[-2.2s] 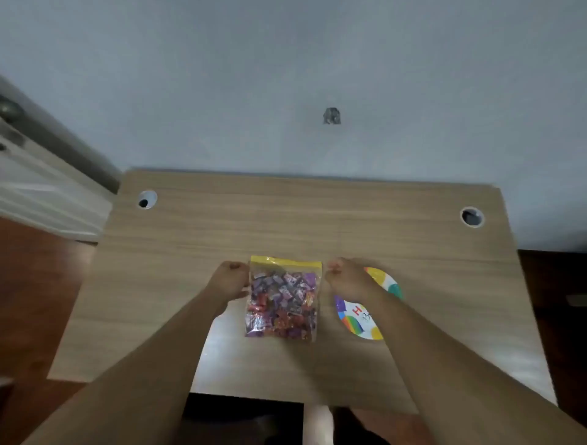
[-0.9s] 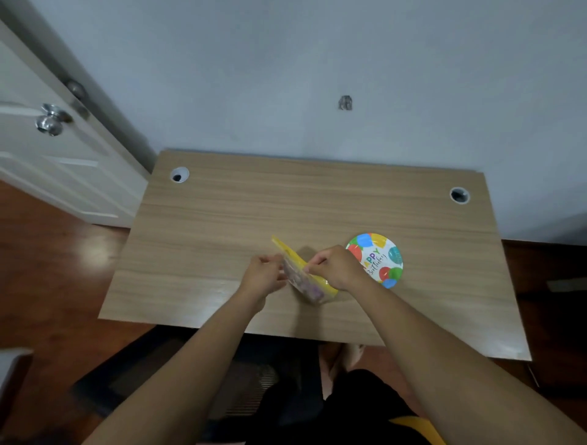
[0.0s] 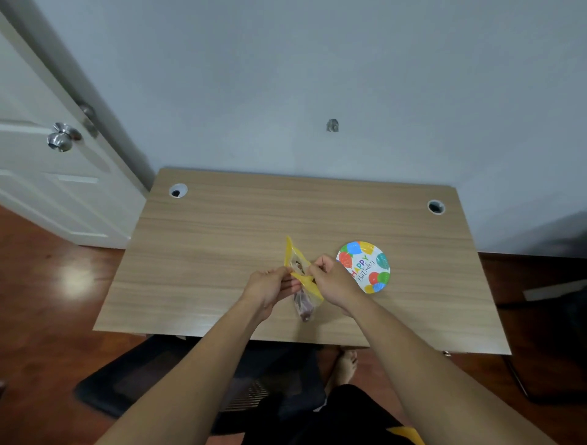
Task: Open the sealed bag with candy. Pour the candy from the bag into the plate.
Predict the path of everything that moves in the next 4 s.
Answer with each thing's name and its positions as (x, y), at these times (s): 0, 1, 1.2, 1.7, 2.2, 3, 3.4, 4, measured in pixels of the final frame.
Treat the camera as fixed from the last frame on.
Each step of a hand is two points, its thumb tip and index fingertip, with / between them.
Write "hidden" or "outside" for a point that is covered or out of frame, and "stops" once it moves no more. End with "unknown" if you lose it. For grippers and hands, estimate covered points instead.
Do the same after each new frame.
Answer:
clear zip bag with yellow seal: (304, 280) (321, 286) (335, 272) (370, 262) (369, 279) (366, 294) stops
left hand: (291, 270)/(298, 277) (288, 290)/(292, 251) (314, 276)/(324, 269) (348, 239)/(359, 254) (353, 253)/(357, 266) (351, 274)/(346, 290) (350, 276)/(346, 294) (361, 275)/(351, 294)
right hand: (310, 267)/(314, 276) (334, 260)/(338, 256) (346, 245)/(350, 245) (417, 230)/(377, 244) (370, 262)/(361, 268) (368, 280)/(366, 287) (369, 283)/(366, 289) (371, 281)/(371, 292)

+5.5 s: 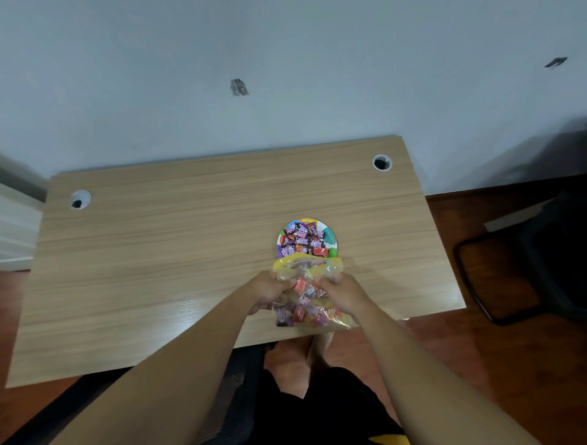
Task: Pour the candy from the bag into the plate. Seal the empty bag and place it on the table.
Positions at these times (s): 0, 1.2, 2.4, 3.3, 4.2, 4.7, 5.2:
clear zip bag with yellow seal: (309, 292) (257, 271) (196, 281) (168, 290) (156, 274) (166, 274) (165, 270)
left hand: (297, 282)/(295, 288) (213, 266)/(221, 268) (156, 274)/(162, 272) (121, 281)/(120, 282) (111, 272)/(115, 262) (115, 270)/(117, 274) (104, 267)/(109, 268)
right hand: (318, 279)/(315, 289) (272, 280)/(270, 278) (169, 284)/(185, 283) (120, 290)/(139, 281) (123, 268)/(146, 267) (128, 276)/(151, 272) (138, 272)/(156, 265)

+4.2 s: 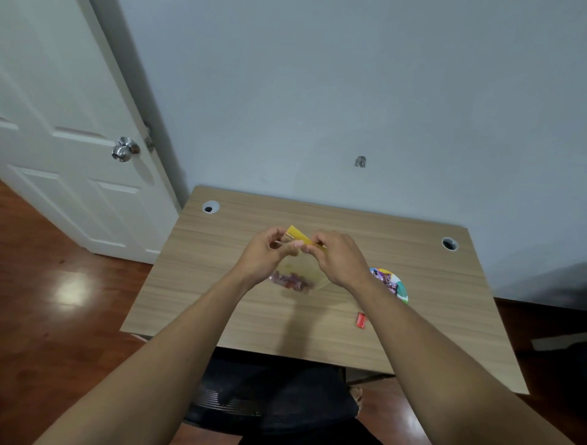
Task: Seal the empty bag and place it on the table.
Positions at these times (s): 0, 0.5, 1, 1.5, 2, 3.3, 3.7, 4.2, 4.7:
clear zip bag with yellow seal: (295, 264) (300, 267) (299, 264) (298, 264) (295, 261) (306, 281) (305, 290) (318, 282) (318, 277)
left hand: (300, 244)/(297, 241) (296, 246)/(295, 249) (291, 241)/(290, 244) (284, 240)/(285, 242) (278, 237)/(280, 237) (288, 260)/(289, 261) (281, 268)/(286, 267) (344, 277)/(345, 265) (374, 319)/(365, 314)
right hand: (304, 245)/(312, 251) (304, 252)/(313, 255) (310, 251)/(315, 252) (314, 253)/(320, 258) (315, 254)/(327, 259) (346, 277)/(345, 282) (349, 286)/(342, 285) (402, 290)/(397, 287) (410, 294)/(407, 290)

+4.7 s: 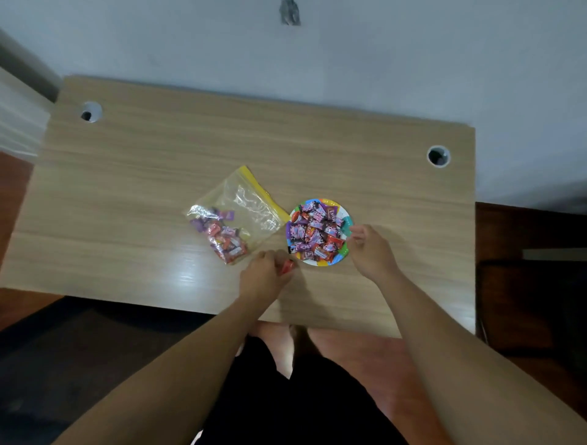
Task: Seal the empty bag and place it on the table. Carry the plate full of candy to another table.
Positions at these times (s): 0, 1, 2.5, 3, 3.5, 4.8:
colorful birthday paper plate: (319, 232) (322, 230) (322, 247) (312, 255) (311, 257) (394, 333)
red and white wrapped candy: hidden hidden (334, 309) (337, 311) (334, 270) hidden
left hand: (294, 274)/(284, 268) (294, 237)/(282, 224) (291, 249)/(291, 246) (282, 256)/(283, 252) (282, 257)/(285, 254) (353, 310)/(357, 309)
right hand: (351, 240)/(352, 232) (357, 233)/(357, 228) (343, 285)/(347, 279) (346, 301)/(345, 298) (337, 265)/(344, 260) (431, 352)/(430, 353)

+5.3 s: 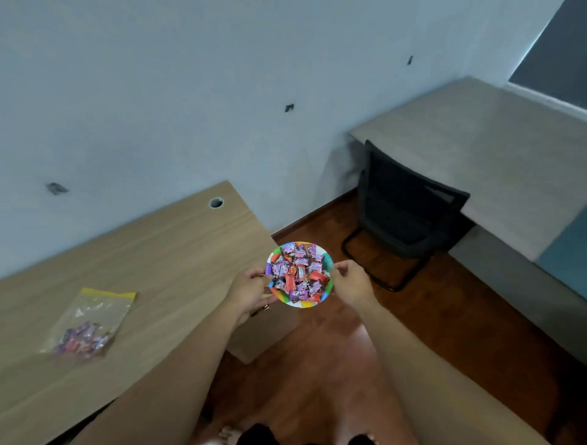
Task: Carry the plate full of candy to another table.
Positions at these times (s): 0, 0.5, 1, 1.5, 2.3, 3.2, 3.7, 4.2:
colorful birthday paper plate: (300, 274) (437, 273) (571, 273) outside outside outside outside outside
left hand: (271, 278)/(272, 276) (405, 271)/(407, 270) (536, 258)/(536, 258) outside outside outside outside outside
right hand: (330, 269)/(332, 271) (477, 270)/(474, 274) outside outside outside outside outside outside

